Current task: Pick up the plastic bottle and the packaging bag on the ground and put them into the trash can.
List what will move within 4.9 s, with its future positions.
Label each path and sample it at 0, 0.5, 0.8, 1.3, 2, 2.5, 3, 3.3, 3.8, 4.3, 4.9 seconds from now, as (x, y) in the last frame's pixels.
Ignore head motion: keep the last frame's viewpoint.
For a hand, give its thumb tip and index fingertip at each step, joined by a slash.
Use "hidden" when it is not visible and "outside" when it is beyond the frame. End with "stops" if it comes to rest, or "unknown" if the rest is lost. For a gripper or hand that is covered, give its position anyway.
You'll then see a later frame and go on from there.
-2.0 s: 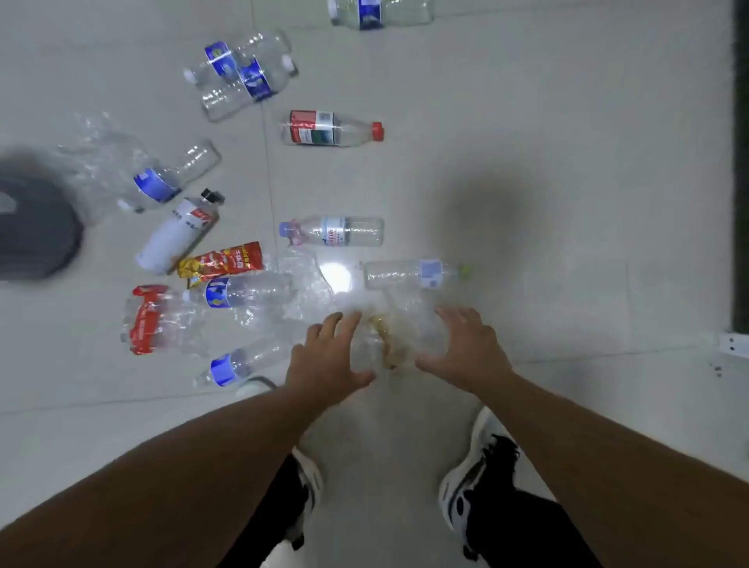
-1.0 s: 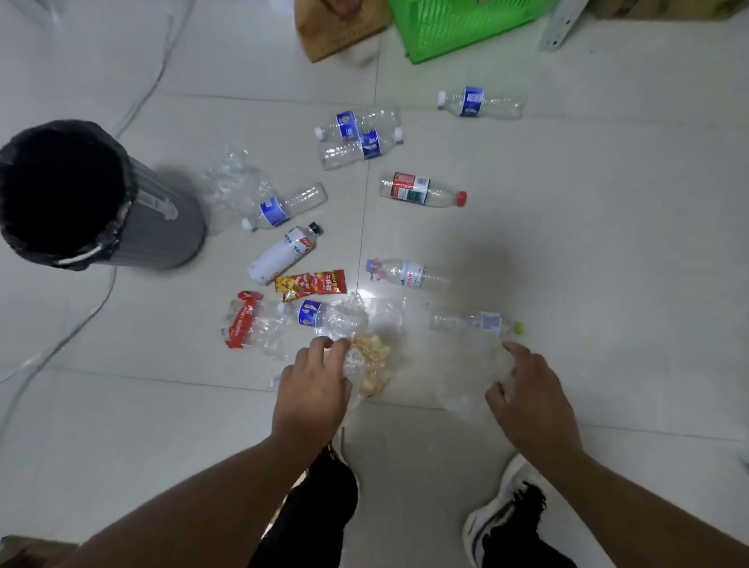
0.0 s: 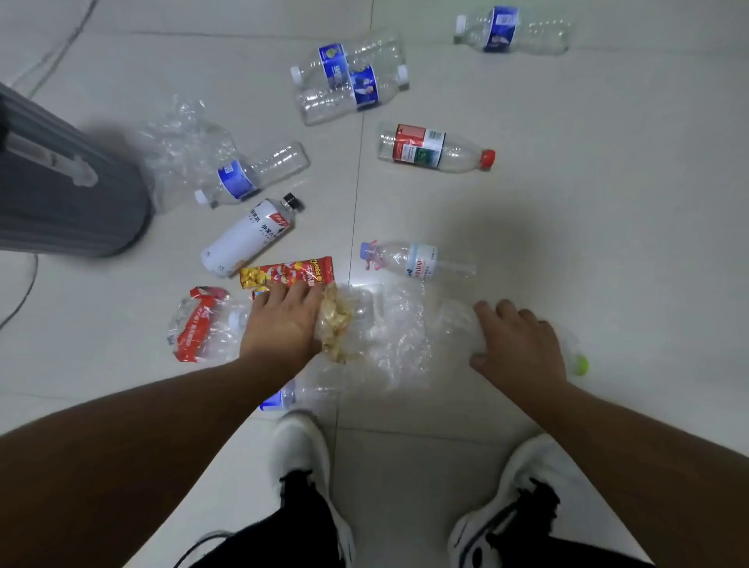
clear bag with yellow-brown patch: (331, 324) (318, 290) (186, 119) outside outside outside outside outside outside outside outside
thin clear plastic bag: (459, 331) (609, 295) outside (101, 12) (7, 81) outside outside outside outside outside hidden
clear bottle with green cap: (541, 349) (589, 383) (699, 460) (369, 381) (325, 364) (111, 336) (30, 353) (33, 362) (49, 315) (53, 304) (5, 171)
clear bottle with blue label: (293, 319) (235, 304) (186, 203) outside outside outside outside outside outside (49, 178) (49, 178)
left hand: (327, 337)/(316, 284) (295, 350)/(249, 232) (158, 219)/(55, 82) outside outside outside outside outside outside outside outside
right hand: (475, 361)/(483, 318) (612, 378)/(662, 272) (592, 199)/outside outside/(244, 104) outside/(140, 105) outside outside outside outside outside outside

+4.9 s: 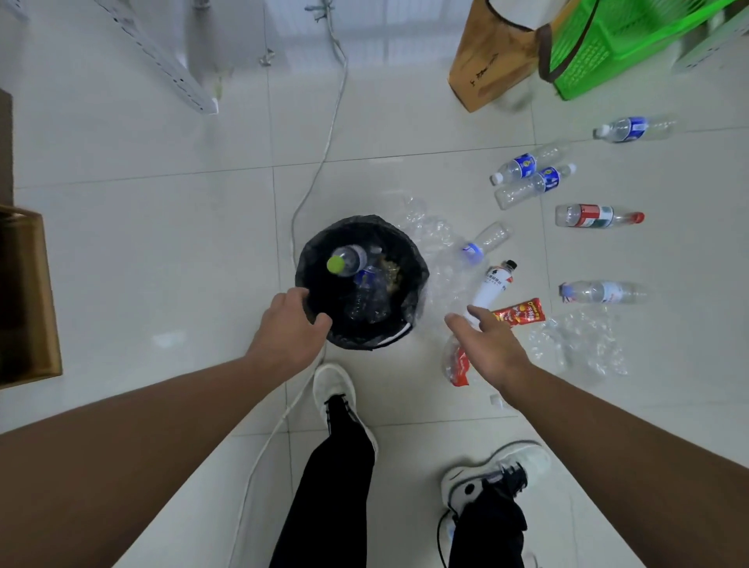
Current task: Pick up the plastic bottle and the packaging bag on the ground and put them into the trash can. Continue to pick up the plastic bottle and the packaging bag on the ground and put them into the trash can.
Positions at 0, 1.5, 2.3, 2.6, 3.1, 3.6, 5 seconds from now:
clear bottle with blue label: (536, 396) (536, 396) (589, 423) (647, 428) (622, 372) (565, 354) (581, 335)
translucent plastic bag: hidden (485, 299) (479, 320) (492, 325) (503, 313) (475, 290) (414, 330)
white bottle with black cap: (490, 289) (490, 289) (490, 289) (490, 289) (490, 289) (486, 281) (401, 294)
left hand: (324, 314)/(306, 293) (504, 351)/(495, 304) (470, 329)/(468, 314) (486, 329)/(482, 307) (502, 308)/(493, 297) (494, 310)/(473, 288) (445, 319)/(399, 314)
right hand: (452, 310)/(468, 301) (571, 399)/(589, 413) (578, 410)/(583, 426) (633, 412)/(645, 426) (618, 361)/(629, 368) (560, 343)/(570, 350) (591, 331)/(594, 329)

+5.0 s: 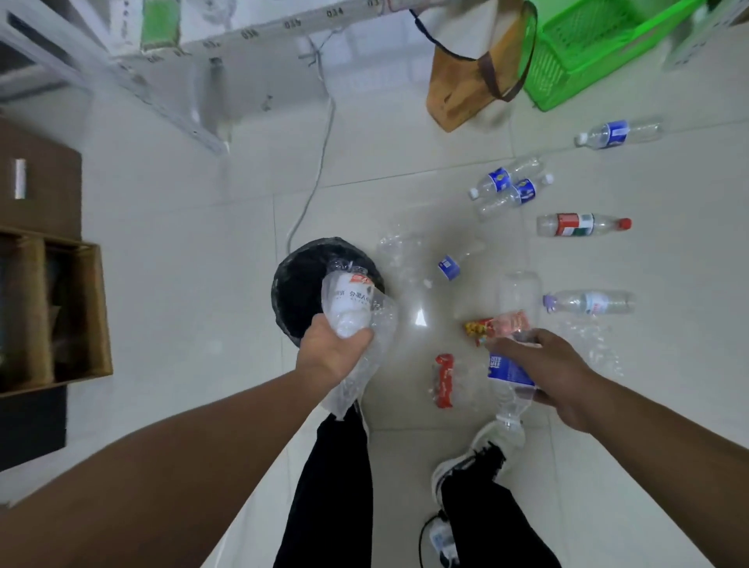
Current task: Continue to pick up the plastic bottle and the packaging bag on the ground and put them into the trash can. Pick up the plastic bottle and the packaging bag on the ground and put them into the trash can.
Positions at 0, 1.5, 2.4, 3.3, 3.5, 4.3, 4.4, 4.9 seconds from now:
clear bottle with blue label: (514, 345) (356, 313) stops
translucent plastic bag: (360, 340) (323, 287) stops
white bottle with black cap: (350, 307) (321, 299) stops
clear wrapper with red band: (448, 381) (448, 381) (448, 381) (475, 396) (492, 378) (501, 290) (493, 279) (469, 285)
crinkled clear plastic bag: (579, 349) (579, 349) (579, 349) (551, 377) (580, 386) (622, 303) (605, 298) (558, 290)
left hand: (369, 329)/(335, 325) (311, 313)/(301, 297) (507, 407)/(473, 368) (471, 397)/(477, 379) (487, 377)/(487, 352) (489, 272)/(486, 248) (483, 262)/(481, 240) (474, 273)/(461, 258)
right hand: (485, 341)/(503, 339) (434, 336)/(470, 338) (606, 455)/(647, 445) (558, 394)/(563, 391) (593, 410)/(602, 405) (641, 328)/(656, 307) (624, 319)/(641, 299) (569, 318)/(579, 293)

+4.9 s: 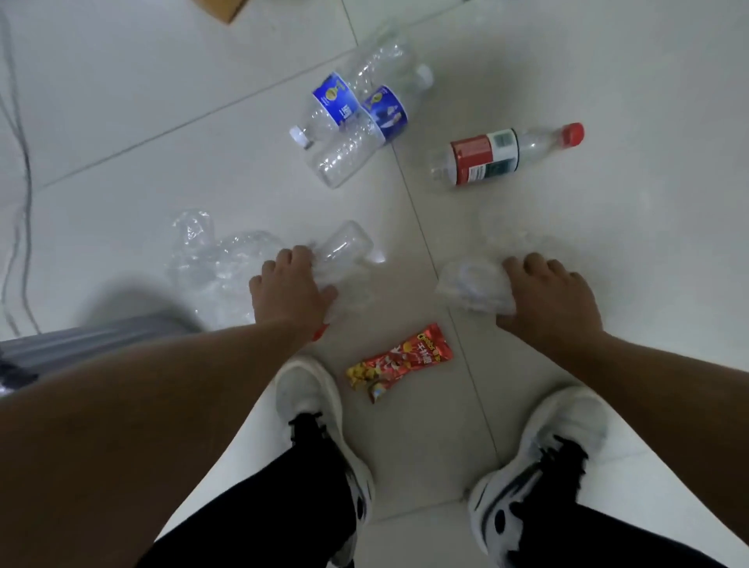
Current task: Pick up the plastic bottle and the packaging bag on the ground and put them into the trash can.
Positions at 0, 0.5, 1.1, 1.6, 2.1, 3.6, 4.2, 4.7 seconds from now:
clear wrapper with red band: (331, 310) (304, 379) outside outside outside outside stops
crinkled clear plastic bag: (480, 281) (558, 314) outside outside outside outside hidden hidden
clear bottle with blue label: (328, 260) (283, 292) outside outside outside outside stops
clear bottle with pale blue cap: (515, 281) (622, 364) outside outside outside hidden hidden hidden
left hand: (332, 289)/(307, 265) (298, 345)/(253, 299) outside outside outside outside outside outside
right hand: (505, 328)/(513, 280) (552, 420)/(609, 322) outside outside outside outside outside outside

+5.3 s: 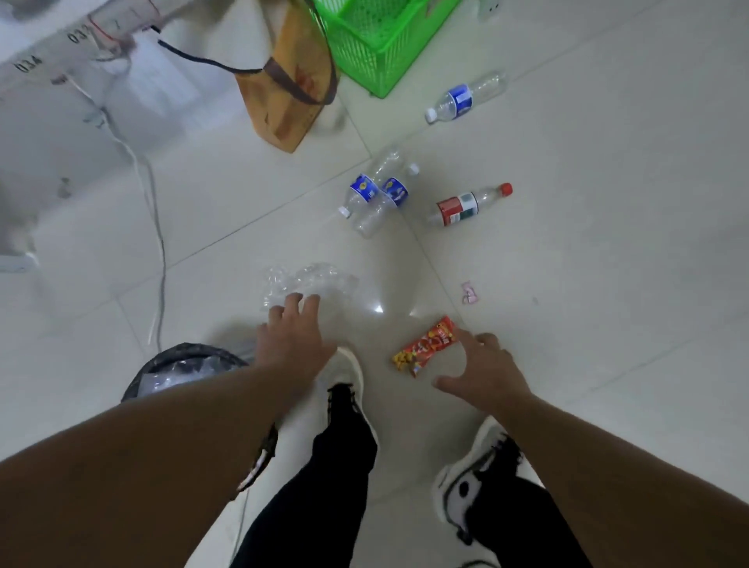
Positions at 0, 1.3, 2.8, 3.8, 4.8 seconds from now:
crumpled clear plastic bag: (309, 287) (358, 255) (357, 213) (230, 512) (215, 395)
red and yellow snack wrapper: (425, 345) (516, 220) (492, 114) (344, 249) (305, 317)
bottle with red cap and label: (469, 205) (469, 205) (510, 102) (336, 332) (257, 401)
clear bottle with blue label: (387, 199) (387, 199) (363, 149) (144, 441) (198, 405)
left hand: (336, 341)/(316, 299) (360, 269)/(358, 246) (372, 176)/(335, 159) (149, 478)/(119, 489) (197, 406)/(136, 383)
right hand: (430, 381)/(455, 324) (543, 221)/(550, 211) (510, 127)/(520, 93) (294, 362)/(313, 318) (228, 405)/(260, 373)

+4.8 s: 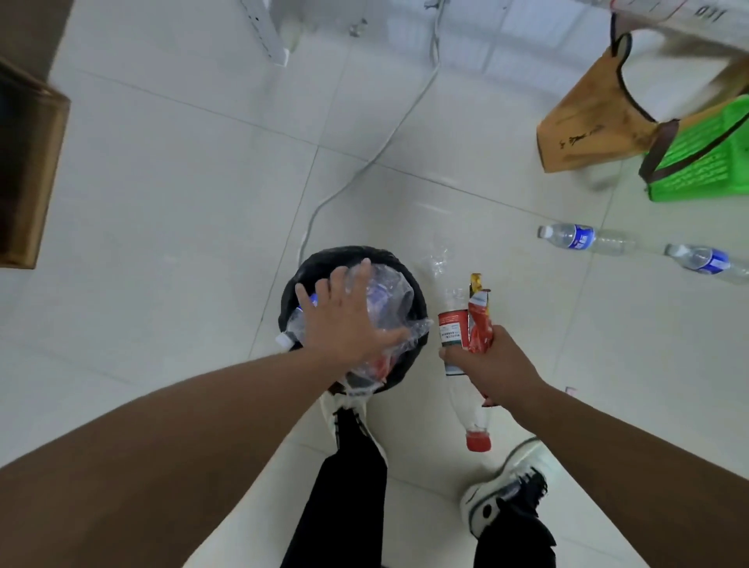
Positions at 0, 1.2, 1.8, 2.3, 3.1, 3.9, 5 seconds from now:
crumpled clear plastic bag: (380, 310) (334, 300) (334, 300) (334, 300) (334, 300) (334, 300) hidden
red and yellow snack wrapper: (477, 314) (415, 299) (464, 302) (464, 302) (468, 306) (669, 295) (640, 239)
bottle with red cap and label: (463, 369) (384, 343) (411, 335) (411, 335) hidden hidden hidden
clear bottle with blue label: (365, 307) (325, 318) (325, 318) (325, 318) hidden hidden hidden
clear bottle with blue label: (585, 239) (585, 239) (585, 239) (585, 239) (585, 239) (585, 239) (642, 248)
clear bottle with blue label: (709, 261) (709, 261) (709, 261) (709, 261) (709, 261) (709, 261) (727, 306)
left hand: (412, 327)/(362, 259) (284, 336)/(263, 303) (403, 329)/(375, 291) (503, 358)/(479, 313) (454, 314)/(466, 296) (643, 318)/(651, 309) (624, 269)/(616, 244)
right hand: (441, 352)/(459, 342) (396, 342)/(440, 314) (546, 407)/(569, 374) (641, 428)/(650, 389) (557, 393)/(563, 398) outside (710, 320)/(733, 305)

